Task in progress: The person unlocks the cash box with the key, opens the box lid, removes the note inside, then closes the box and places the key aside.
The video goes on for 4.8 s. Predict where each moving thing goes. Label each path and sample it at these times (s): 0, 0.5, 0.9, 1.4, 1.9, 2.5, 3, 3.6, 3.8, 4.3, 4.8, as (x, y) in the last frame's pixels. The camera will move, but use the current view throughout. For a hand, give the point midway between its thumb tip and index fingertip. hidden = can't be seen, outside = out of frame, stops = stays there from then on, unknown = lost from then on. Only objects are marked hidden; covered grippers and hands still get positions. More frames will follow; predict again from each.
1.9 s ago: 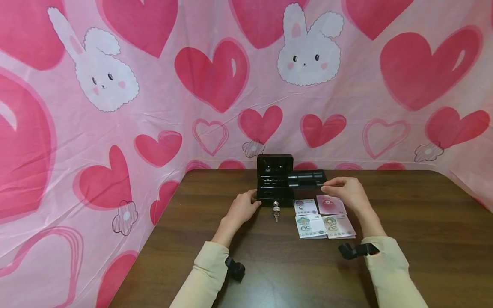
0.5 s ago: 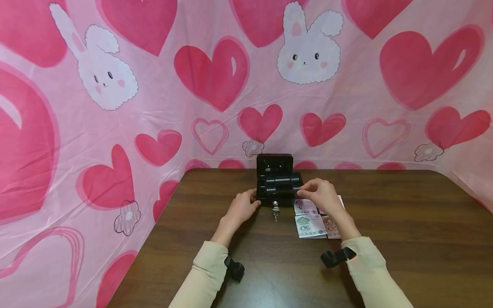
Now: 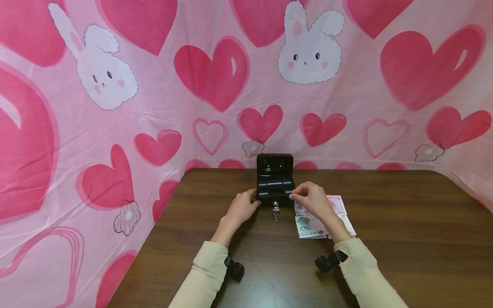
left hand: (259, 196) (259, 197) (259, 197) (259, 196) (260, 197) (257, 191) (257, 177) (259, 163) (259, 162) stops
right hand: (293, 197) (291, 198) (290, 199) (291, 200) (295, 195) (300, 189) (300, 176) (295, 167) (295, 165) (293, 162) (291, 162)

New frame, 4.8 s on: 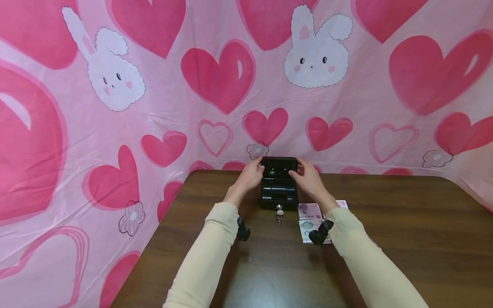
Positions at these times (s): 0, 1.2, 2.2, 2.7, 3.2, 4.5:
left hand: (263, 162) (264, 167) (263, 178) (264, 185) (265, 192) (265, 196)
right hand: (295, 165) (299, 171) (300, 181) (301, 187) (300, 192) (299, 198)

